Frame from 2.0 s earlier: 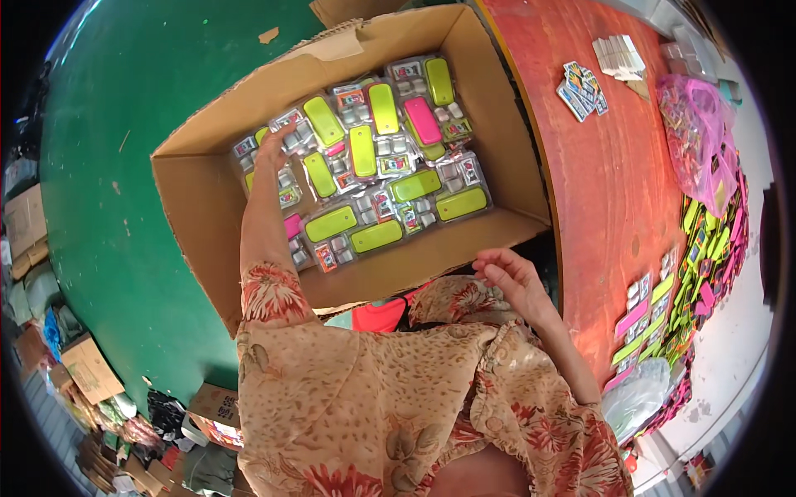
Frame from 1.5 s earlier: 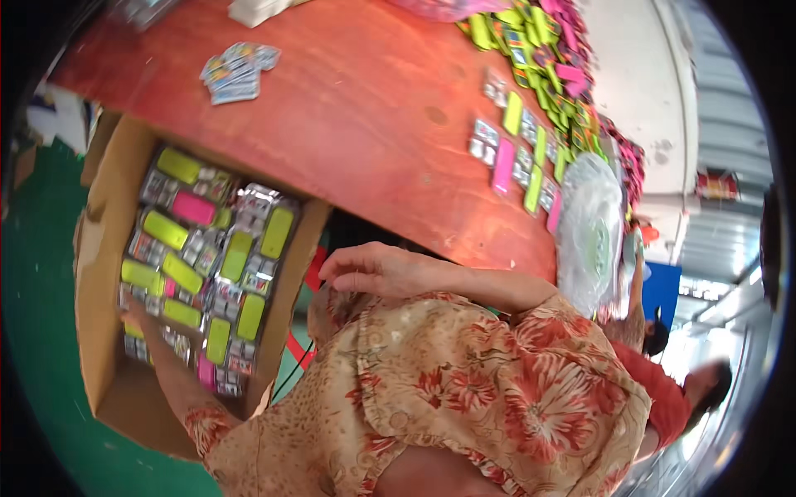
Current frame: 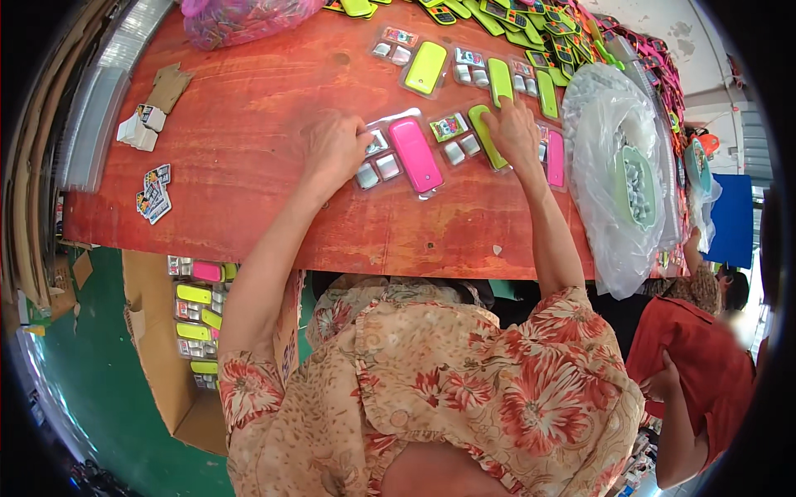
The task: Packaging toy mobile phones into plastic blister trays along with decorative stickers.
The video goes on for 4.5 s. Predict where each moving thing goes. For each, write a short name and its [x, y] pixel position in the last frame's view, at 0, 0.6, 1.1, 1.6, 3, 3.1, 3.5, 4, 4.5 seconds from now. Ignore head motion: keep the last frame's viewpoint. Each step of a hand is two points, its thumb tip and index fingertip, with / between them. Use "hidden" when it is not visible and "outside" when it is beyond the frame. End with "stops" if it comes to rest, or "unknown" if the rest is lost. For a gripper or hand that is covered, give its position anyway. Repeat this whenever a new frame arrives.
pink phone blister pack: [400, 155] [348, 162] [333, 150] hidden hidden hidden hidden hidden hidden
green phone pack with green sticker: [473, 138] [458, 158] [385, 163] [306, 195] [251, 230] [244, 234] hidden hidden hidden
green phone pack with orange sticker: [412, 61] [412, 61] [412, 61] [416, 63] [335, 178] [309, 200] [280, 217] [299, 221] [279, 232]
left hand: [369, 139]/[359, 136] [318, 145]/[316, 153] [344, 119]/[340, 150] [306, 185]/[301, 182] [264, 170]/[285, 187] [238, 161]/[280, 188] [287, 200]/[280, 178] [299, 235]/[284, 225] [262, 208]/[264, 204]
right hand: [490, 115]/[504, 106] [464, 125]/[467, 126] [398, 121]/[397, 119] [431, 39]/[435, 38] [330, 123]/[334, 128] [298, 152]/[301, 151] [259, 177]/[245, 171] [344, 176]/[358, 133] [284, 174]/[273, 138]

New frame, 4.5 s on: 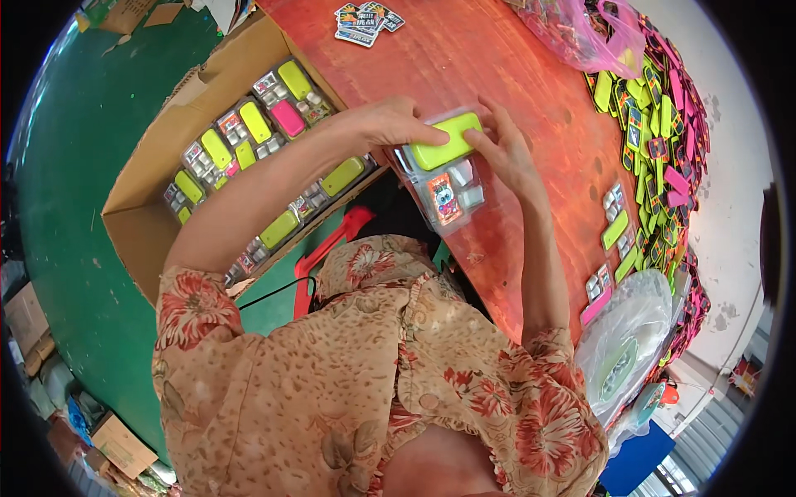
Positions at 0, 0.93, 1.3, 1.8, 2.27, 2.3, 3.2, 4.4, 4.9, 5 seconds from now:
green phone pack with orange sticker: [448, 168] [366, 173] [232, 204] [228, 199] [213, 205] [223, 198] hidden hidden hidden hidden
green phone blister pack: [614, 219] [614, 219] [614, 219] [614, 219] [614, 219] [614, 219] [614, 219] [538, 137] [540, 137] hidden
green phone blister pack: [626, 255] [626, 255] [626, 255] [626, 255] [626, 255] [626, 255] [626, 255] [595, 184] [543, 157] [541, 155]
left hand: [456, 138]/[429, 130] [349, 179]/[364, 162] [216, 218]/[227, 206] [221, 207]/[227, 203] [235, 210]/[236, 201] [235, 202]/[237, 199] [206, 98]/[204, 93] [536, 122]/[531, 118] [567, 141]/[545, 133] [551, 145]/[541, 130]
right hand: [472, 133]/[485, 101] [354, 130]/[351, 89] [377, 135]/[363, 90] [427, 189]/[421, 146] [406, 221]/[401, 181] [408, 225]/[404, 184] [601, 251]/[614, 247] [611, 188]/[608, 189] [561, 142]/[559, 136] [562, 145]/[565, 140]

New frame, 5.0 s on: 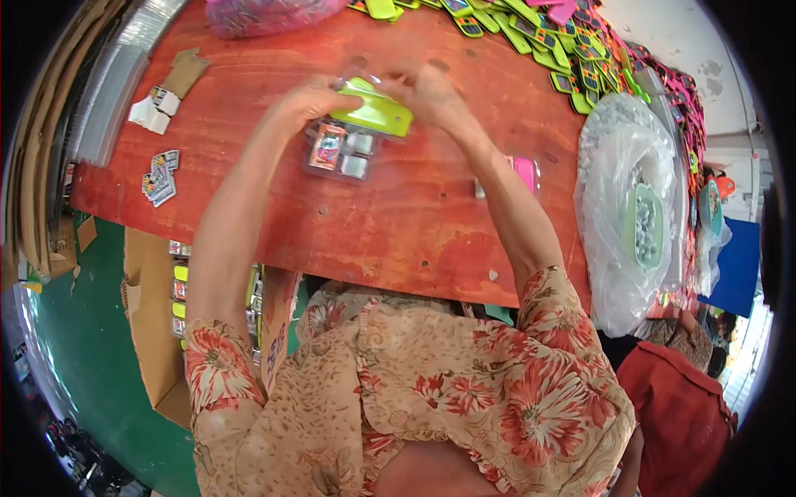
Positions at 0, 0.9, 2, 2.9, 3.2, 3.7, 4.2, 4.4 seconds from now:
pink phone blister pack: [520, 176] [485, 188] [339, 175] [239, 243] [185, 320] [191, 368] [196, 364] [194, 358]
left hand: [368, 103]/[360, 95] [354, 113]/[348, 111] [348, 109]/[362, 104] [260, 183]/[272, 169] [202, 263]/[200, 241] [187, 355]/[188, 337] [193, 366]/[193, 357] [191, 364]/[192, 358]
right hand: [385, 89]/[390, 79] [516, 153]/[511, 156] [409, 77]/[407, 81] [316, 139]/[322, 139] [238, 210]/[253, 200] [204, 334]/[209, 302] [241, 253]/[231, 252] [272, 262]/[259, 266]

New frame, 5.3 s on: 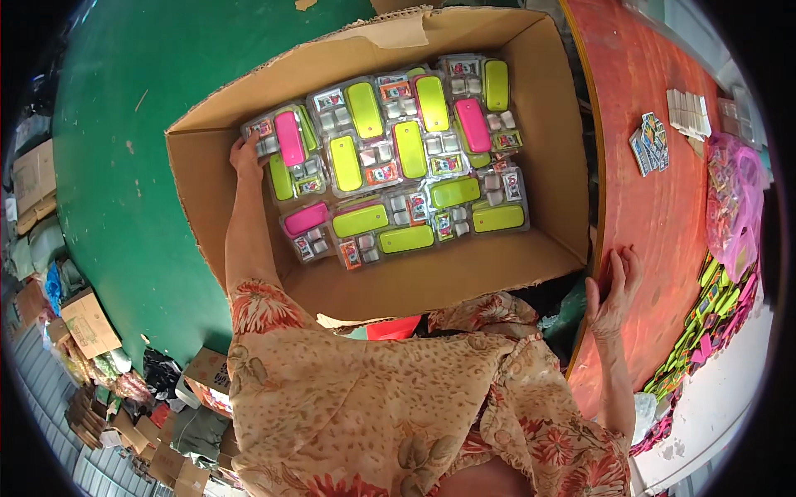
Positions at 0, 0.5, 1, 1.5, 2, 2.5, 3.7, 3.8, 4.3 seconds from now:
pink phone blister pack: [276, 138] [276, 150] [292, 141] [278, 145] stops
left hand: [260, 131]/[248, 137] [249, 126]/[238, 143] [297, 143]/[270, 161] [425, 56]/[412, 33] [747, 127]/[733, 93] unknown
right hand: [593, 278]/[616, 254] [590, 278]/[613, 252] [591, 283]/[617, 260] [569, 275]/[597, 242] [573, 277]/[593, 254] [613, 296]/[615, 276] unknown

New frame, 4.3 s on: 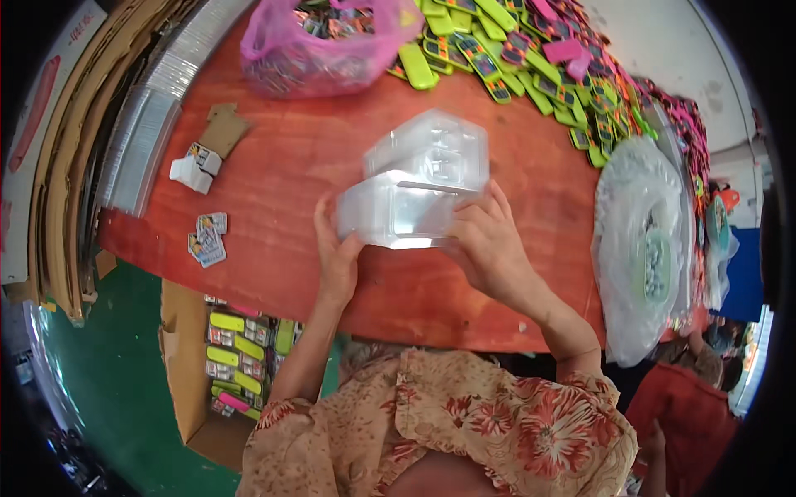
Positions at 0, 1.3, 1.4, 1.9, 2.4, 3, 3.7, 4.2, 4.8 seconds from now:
stack of clear blister trays: [429, 155] [471, 207] [464, 210] [425, 213] [426, 218] [425, 247] [492, 241] [480, 219] [471, 245]
stack of clear blister trays: [396, 211] [138, 304] [144, 290] [135, 248] [142, 250] stops
stack of clear blister trays: hidden hidden hidden hidden hidden hidden [225, 138] [214, 96] [234, 109]
left hand: [364, 234]/[332, 194] [151, 345]/[139, 323] [151, 318]/[144, 309] [147, 276]/[139, 264] [391, 267]/[396, 255] [432, 281]/[403, 234] [216, 142]/[229, 116] [185, 97]/[191, 97] [454, 244]/[485, 250]
right hand: [451, 246]/[454, 233] [527, 243]/[518, 236] [514, 244]/[508, 238] [457, 276]/[456, 262] [432, 270]/[439, 263] [461, 283]/[459, 282] [507, 279]/[510, 277] [478, 276]/[482, 272] [484, 292]/[481, 287]

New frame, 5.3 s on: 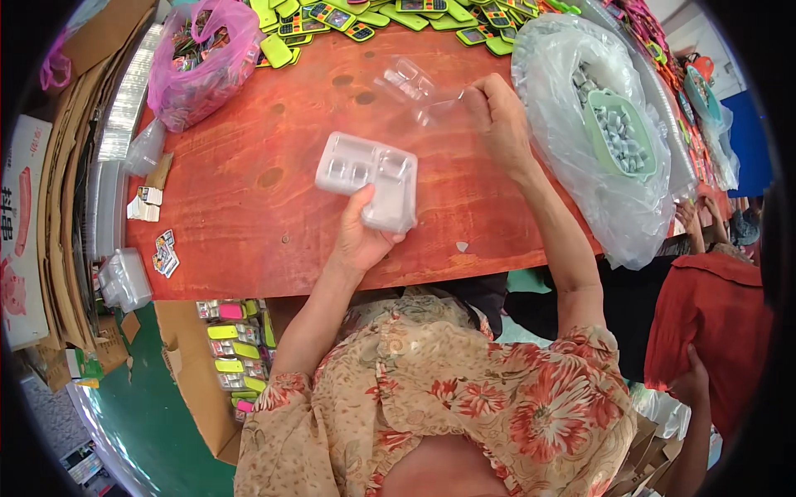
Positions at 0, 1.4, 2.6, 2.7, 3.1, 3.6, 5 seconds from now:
stack of clear blister trays: [368, 178] [358, 166] [380, 185] [380, 184] [393, 181] [410, 180] [360, 168]
single clear blister tray: [417, 89] [475, 68] stops
left hand: [370, 187]/[400, 180] [364, 177]/[396, 169] [381, 204]/[407, 195] [383, 207]/[416, 200] [398, 209]/[434, 204] [408, 218]/[452, 212] [361, 195]/[402, 184]
right hand: [470, 94]/[476, 96] [407, 219]/[405, 203] [416, 254]/[411, 231] [413, 249]/[410, 235] [425, 233]/[427, 239] [439, 242]/[435, 242] [395, 211]/[396, 215]

